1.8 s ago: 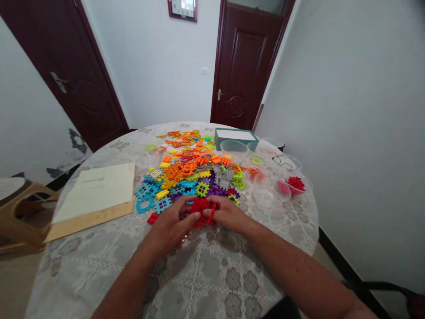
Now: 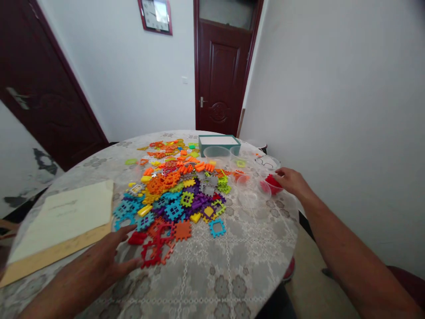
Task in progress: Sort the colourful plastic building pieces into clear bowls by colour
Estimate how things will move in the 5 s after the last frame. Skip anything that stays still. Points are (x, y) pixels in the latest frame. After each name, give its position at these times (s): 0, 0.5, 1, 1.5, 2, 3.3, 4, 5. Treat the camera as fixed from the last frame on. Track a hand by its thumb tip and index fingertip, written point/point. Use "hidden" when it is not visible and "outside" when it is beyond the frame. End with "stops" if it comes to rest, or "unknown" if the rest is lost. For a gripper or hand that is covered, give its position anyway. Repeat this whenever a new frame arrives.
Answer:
red open-frame pieces: (158, 241) (158, 241) (172, 229) (184, 219) (184, 216) (192, 224) (205, 205) (209, 203)
solid orange square piece: (183, 230) (183, 230) (183, 230) (195, 213) (193, 210) hidden (199, 218) (199, 218)
blue square frame piece: (217, 229) (217, 229) (215, 226) (202, 222) (197, 225) stops
right hand: (275, 176)/(274, 174) (253, 196)/(249, 194) (219, 233)/(211, 222) (204, 224)/(202, 216) (199, 218)/(201, 215) (192, 221)/(192, 222) (203, 205)/(205, 205) (213, 203)/(211, 201)

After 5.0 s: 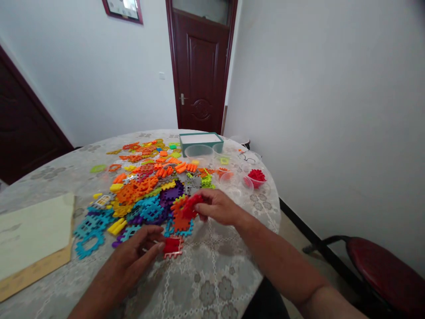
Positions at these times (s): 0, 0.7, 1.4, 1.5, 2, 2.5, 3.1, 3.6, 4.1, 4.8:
red open-frame pieces: (192, 206) (256, 175) hidden hidden hidden hidden hidden hidden hidden hidden
small red connector piece: (172, 245) (172, 246) (173, 254) (173, 256) (235, 189) (258, 170) hidden hidden hidden hidden
solid orange square piece: (182, 222) (182, 222) (182, 222) (182, 222) (182, 222) (182, 222) (182, 222) (182, 226) (179, 229) (175, 239)
orange square frame piece: (173, 252) (173, 252) (174, 251) (175, 251) (175, 250) (173, 248) (170, 254) (170, 255) (159, 244) (169, 245)
left hand: (165, 244)/(166, 234) (167, 256)/(170, 246) (171, 262)/(174, 250) (173, 265)/(177, 250) (169, 263)/(174, 256) (168, 260)/(167, 260) (170, 264)/(166, 259) (171, 265)/(168, 256) (153, 234)/(158, 245) (167, 248)/(170, 251)
right hand: (195, 208)/(193, 205) (257, 170)/(257, 167) (180, 254)/(172, 248) (177, 257)/(170, 254) (236, 192)/(235, 187) (258, 171)/(258, 169) (210, 213)/(204, 209) (186, 227)/(183, 221) (183, 223)/(187, 221) (178, 241)/(178, 232)

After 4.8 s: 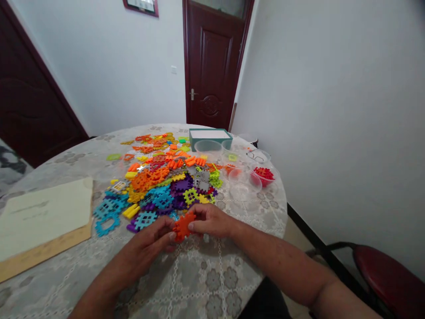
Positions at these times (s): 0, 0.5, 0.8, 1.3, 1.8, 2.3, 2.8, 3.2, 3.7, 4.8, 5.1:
solid orange square piece: (185, 226) (263, 161) (263, 171) (271, 175) (275, 178) stops
orange square frame piece: (179, 231) (262, 162) (263, 173) hidden hidden hidden hidden hidden hidden hidden hidden
red toothed piece: (212, 191) (212, 191) (212, 191) (212, 191) (212, 191) (206, 195) (200, 199) (201, 199) (201, 202) (200, 198) (198, 196)
grey gear piece: hidden hidden hidden hidden hidden hidden hidden (202, 193) (200, 193) (180, 202) (171, 201)
left hand: (178, 234)/(179, 237) (180, 236)/(181, 237) (180, 236)/(182, 237) (182, 236)/(183, 237) (179, 237)/(181, 238) (178, 238)/(180, 239) (177, 238)/(182, 228) (178, 235)/(182, 223) (172, 231)/(178, 219) (181, 204)/(178, 207) (174, 204)/(170, 206)
right hand: (188, 228)/(187, 220) (265, 164)/(263, 162) (268, 173)/(267, 174) (278, 177)/(269, 172) (279, 179)/(271, 171) (206, 197)/(202, 185) (198, 205)/(195, 199) (200, 202)/(199, 198) (202, 203)/(198, 199) (204, 201)/(197, 196) (204, 198)/(199, 193)

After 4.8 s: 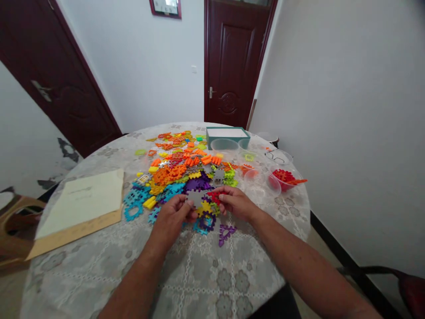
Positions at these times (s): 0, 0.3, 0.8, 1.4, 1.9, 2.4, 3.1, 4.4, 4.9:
red toothed piece: (215, 196) (213, 194) (287, 165) hidden hidden hidden hidden hidden hidden
grey gear piece: (196, 198) (188, 195) (189, 196) (181, 194) (188, 197) (190, 198) (217, 186) hidden hidden
grey lattice piece: hidden hidden (210, 195) (210, 195) (213, 188) (207, 197) (225, 187) hidden (218, 181)
left hand: (197, 200)/(194, 202) (191, 199)/(187, 200) (190, 198)/(186, 198) (181, 196)/(180, 197) (186, 201)/(187, 200) (192, 204)/(192, 203) (200, 210)/(201, 209) (188, 204)/(191, 207) (187, 205)/(191, 205)
right hand: (219, 198)/(213, 193) (220, 196)/(215, 190) (292, 168)/(288, 164) (229, 199)/(220, 193) (218, 192)/(216, 191) (213, 196)/(211, 195) (227, 190)/(226, 187) (219, 186)/(214, 170) (220, 182)/(219, 177)

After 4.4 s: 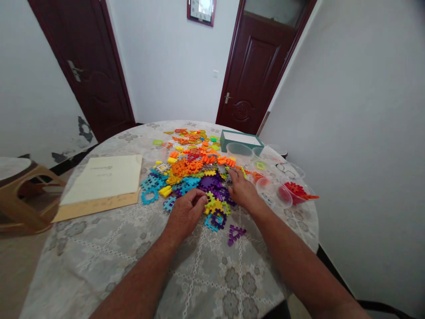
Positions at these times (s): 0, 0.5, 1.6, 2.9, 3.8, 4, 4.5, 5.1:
grey gear piece: hidden hidden (212, 202) (254, 178) (266, 201) stops
grey lattice piece: hidden (231, 182) (229, 186) (256, 180) hidden hidden hidden hidden
left hand: (206, 198)/(207, 201) (204, 198)/(207, 199) (208, 200)/(207, 200) (204, 191)/(200, 192) (207, 209)/(212, 193) (207, 211)/(211, 194) (208, 207)/(211, 195) (207, 199)/(207, 190)
right hand: (232, 186)/(229, 170) (233, 183)/(231, 179) (229, 192)/(225, 187) (260, 181)/(257, 171) (227, 211)/(224, 206) (227, 213)/(222, 203) (228, 219)/(224, 205) (227, 213)/(223, 197)

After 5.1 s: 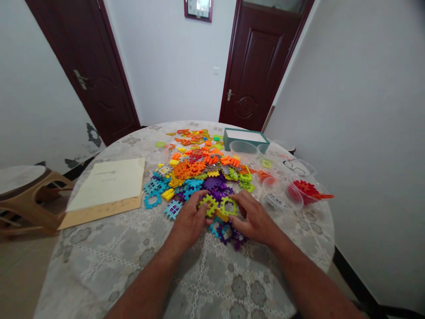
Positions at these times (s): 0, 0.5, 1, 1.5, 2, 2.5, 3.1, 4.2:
lime green lattice piece: (209, 206) (212, 206) (189, 193) (189, 194) (200, 200) (203, 200) (231, 188) (264, 163)
lime green frame piece: (228, 207) (221, 208) (190, 195) (189, 196) (201, 202) (204, 202) (233, 193) (264, 163)
lime green gear piece: hidden hidden hidden (205, 179) (202, 195) (203, 196) (230, 183) hidden
left hand: (210, 202)/(210, 192) (214, 207)/(213, 194) (193, 196)/(187, 182) (191, 199)/(187, 184) (200, 196)/(200, 187) (205, 198)/(203, 184) (207, 195)/(206, 188) (185, 189)/(184, 185)
right hand: (232, 216)/(227, 199) (225, 218)/(223, 197) (214, 189)/(208, 184) (213, 182)/(211, 181) (215, 198)/(210, 194) (209, 200)/(207, 191) (234, 187)/(238, 190) unknown

